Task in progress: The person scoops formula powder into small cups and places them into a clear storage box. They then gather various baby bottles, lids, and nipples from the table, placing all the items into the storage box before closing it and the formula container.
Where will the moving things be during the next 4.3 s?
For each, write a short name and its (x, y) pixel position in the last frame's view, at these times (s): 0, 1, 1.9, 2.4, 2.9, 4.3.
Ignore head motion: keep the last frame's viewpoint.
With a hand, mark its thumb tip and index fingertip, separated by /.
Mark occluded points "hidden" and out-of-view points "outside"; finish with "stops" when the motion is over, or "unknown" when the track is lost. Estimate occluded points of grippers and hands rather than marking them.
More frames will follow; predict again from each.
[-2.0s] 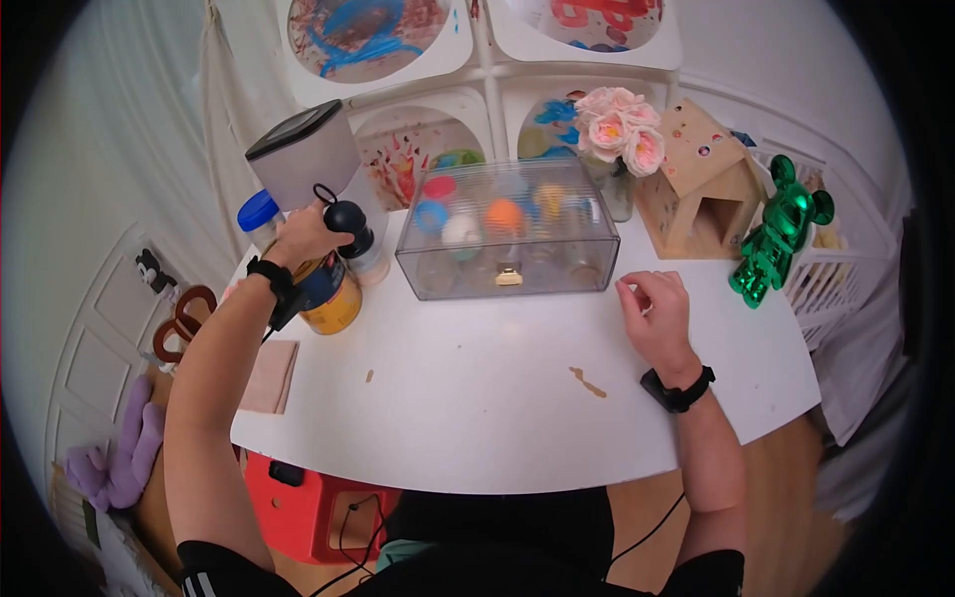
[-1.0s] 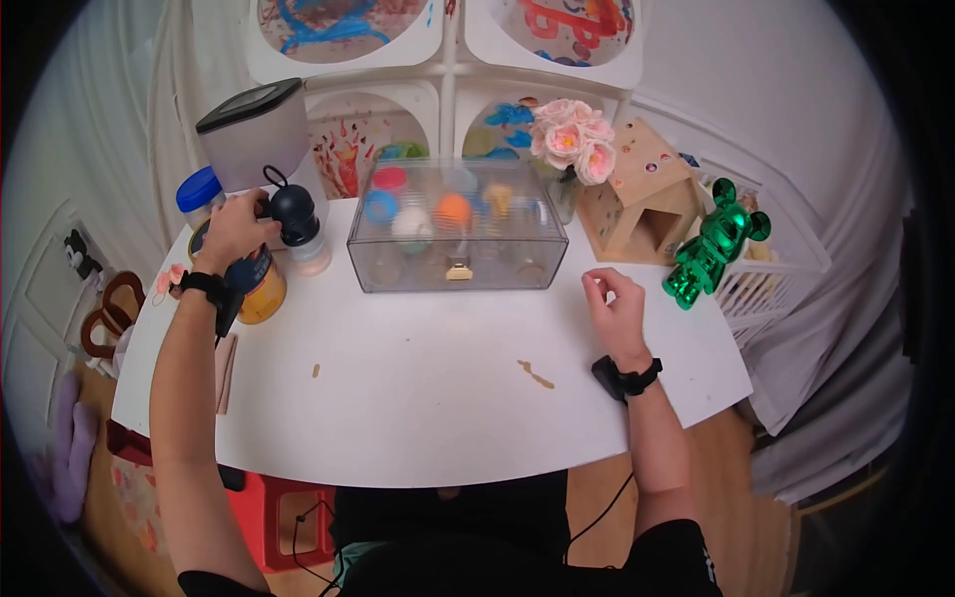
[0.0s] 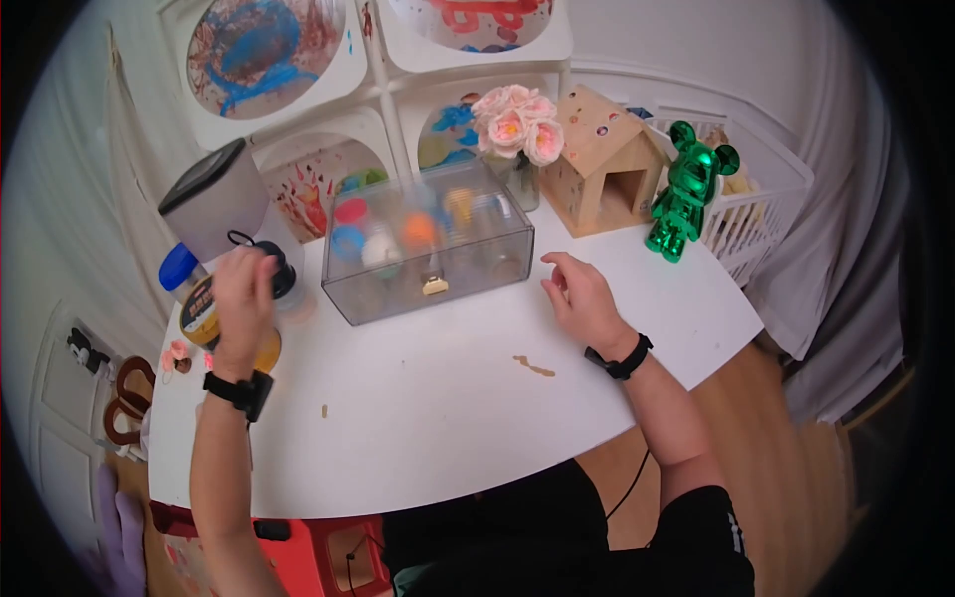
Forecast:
clear storage box drawer with gold handle: (430, 266) (438, 260) (428, 282) (426, 289) (429, 303) (444, 307)
left hand: (264, 263)/(269, 258) (413, 282)/(408, 255) (417, 284)/(407, 256) (351, 282)/(350, 242) (349, 279)/(336, 252) (330, 311)/(320, 320)
right hand: (549, 285)/(547, 265) (434, 318)/(426, 296) (435, 355)/(422, 317) (438, 355)/(427, 321) (443, 372)/(432, 336) (532, 265)/(546, 271)

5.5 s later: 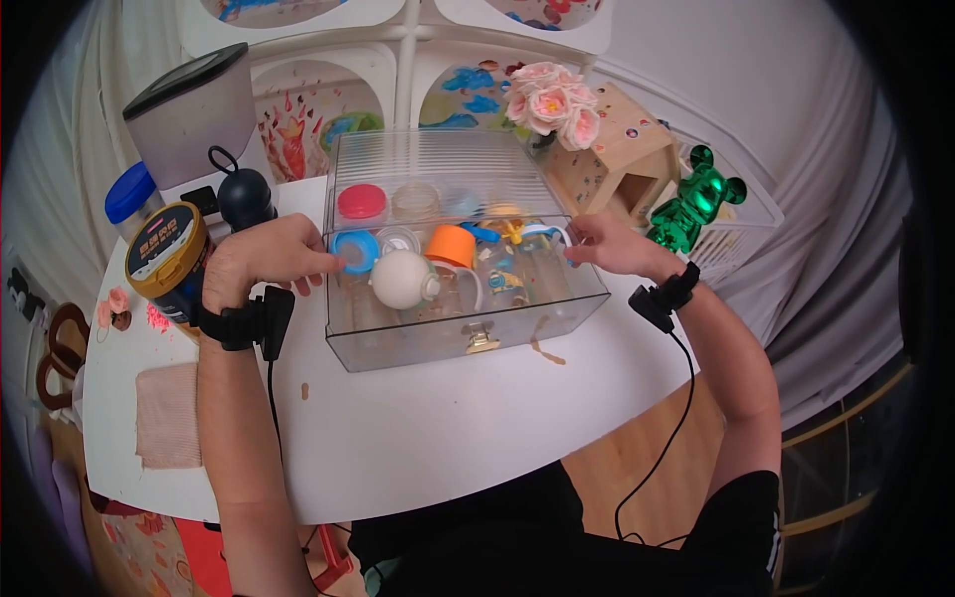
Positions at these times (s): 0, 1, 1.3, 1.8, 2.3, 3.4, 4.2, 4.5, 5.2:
clear storage box drawer with gold handle: (464, 293) (463, 300) (461, 300) (463, 297) (474, 302) (480, 318) stops
left hand: (342, 268)/(316, 282) (329, 282)/(313, 287) (329, 278)/(313, 285) (334, 258)/(323, 270) (337, 266)/(341, 279) (330, 278)/(333, 291) (337, 269)/(328, 283) stops
right hand: (566, 257)/(567, 251) (577, 274)/(555, 248) (576, 271)/(553, 245) (561, 243)/(568, 248) (570, 246)/(576, 250) (575, 254)/(590, 256) (578, 254)/(590, 260) (579, 252)/(590, 260) (571, 247)/(583, 264)

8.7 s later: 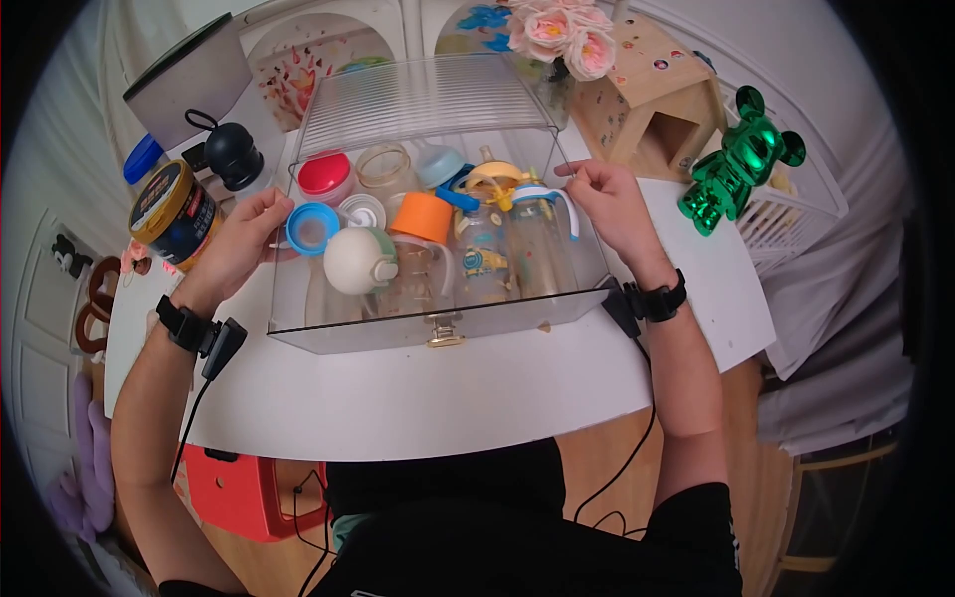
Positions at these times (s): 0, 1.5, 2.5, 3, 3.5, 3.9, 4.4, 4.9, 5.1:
clear storage box drawer with gold handle: (436, 260) (437, 270) (434, 258) (436, 262) (435, 272) (430, 262) (426, 259) (412, 259) (412, 259)
small pink cup: (324, 173) (324, 173) (324, 173) (324, 173) (324, 173) (324, 173) (308, 185) stops
left hand: (290, 196)/(291, 214) (286, 203)/(294, 221) (290, 192)/(296, 208) (287, 198)/(295, 212) (287, 215)/(287, 232) (294, 175)/(294, 172) (311, 193)/(310, 172) (318, 214)/(315, 169) (315, 209)/(312, 164)
right hand: (569, 185)/(582, 202) (568, 191)/(587, 208) (565, 183)/(581, 202) (566, 189)/(590, 205) (571, 207)/(596, 216) (574, 213)/(595, 224) (577, 216)/(585, 228) (578, 213)/(590, 228) (570, 165)/(599, 179)

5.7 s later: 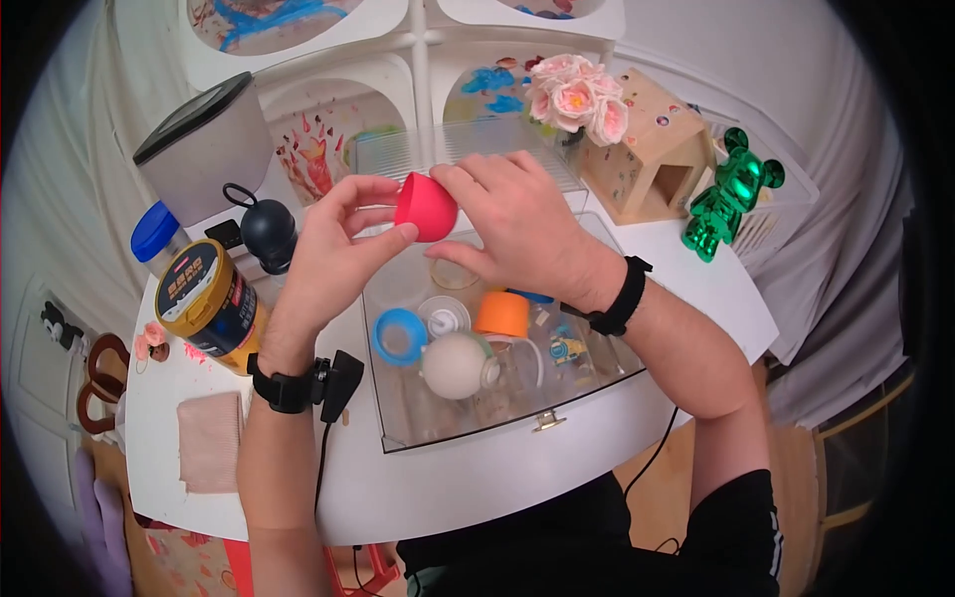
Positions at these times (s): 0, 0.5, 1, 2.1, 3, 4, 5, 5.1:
small pink cup: (425, 207) (497, 171) (515, 168) (523, 160) stops
clear baby bottle with cartoon print: (407, 291) (407, 291) (407, 291) (400, 262) (424, 236) (422, 223) (446, 177) (445, 177)
small clear plastic cup: hidden (397, 266) (397, 266) (397, 246) (403, 196) (347, 164) (375, 190) (375, 190)
left hand: (412, 230)/(399, 189) (405, 292)/(402, 251) (400, 303)/(392, 265) (395, 271)/(388, 270) (380, 198)/(385, 198) (327, 172)/(329, 176) (379, 218)/(370, 175) (378, 218)/(367, 176)
right hand: (441, 244)/(446, 184) (492, 193)/(514, 172) (513, 173)/(539, 165) (466, 227)/(463, 190) (456, 266)/(449, 213) (470, 242)/(458, 201) (482, 218)/(483, 172) (481, 218)/(484, 176)

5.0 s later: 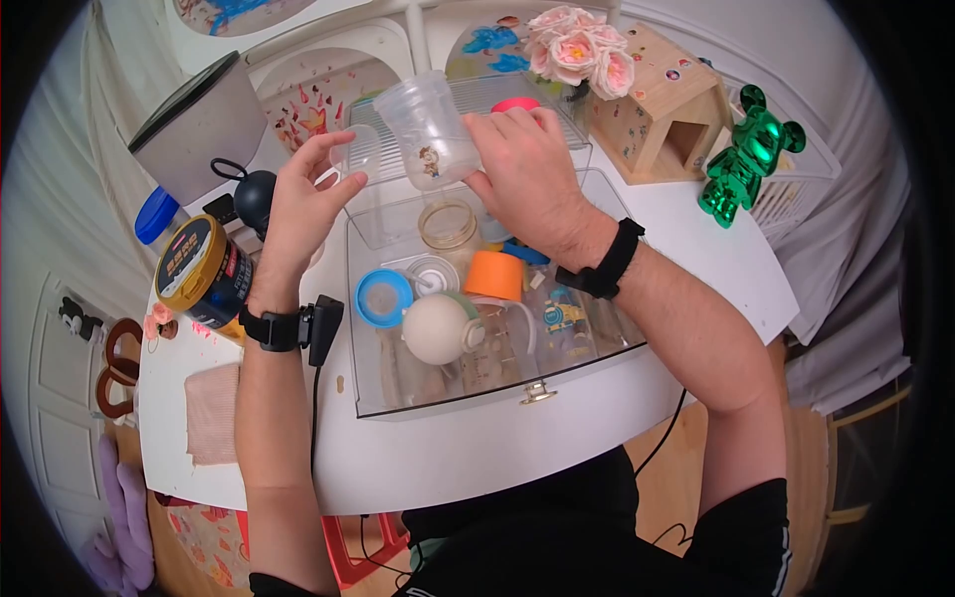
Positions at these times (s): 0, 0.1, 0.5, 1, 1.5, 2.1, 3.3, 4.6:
clear baby bottle with cartoon print: (428, 133) (427, 133) (427, 133) (424, 131) (310, 151) (276, 161) (293, 161) (308, 167)
orange bottle nipple ring: (555, 228) (555, 228) (555, 228) (555, 228) (555, 228) (555, 228) (551, 225) (567, 202)
left hand: (364, 180)/(354, 138) (363, 180)/(350, 139) (352, 179)/(331, 140) (345, 166)/(326, 126) (333, 166)/(312, 108) (303, 162)/(291, 124) (318, 175)/(303, 132) (327, 169)/(318, 136)
right hand: (469, 174)/(466, 125) (469, 174)/(468, 130) (469, 174)/(468, 130) (466, 173)/(463, 123) (450, 175)/(429, 111) (575, 201)/(561, 184) (535, 238)/(560, 225) (563, 228)/(580, 182)

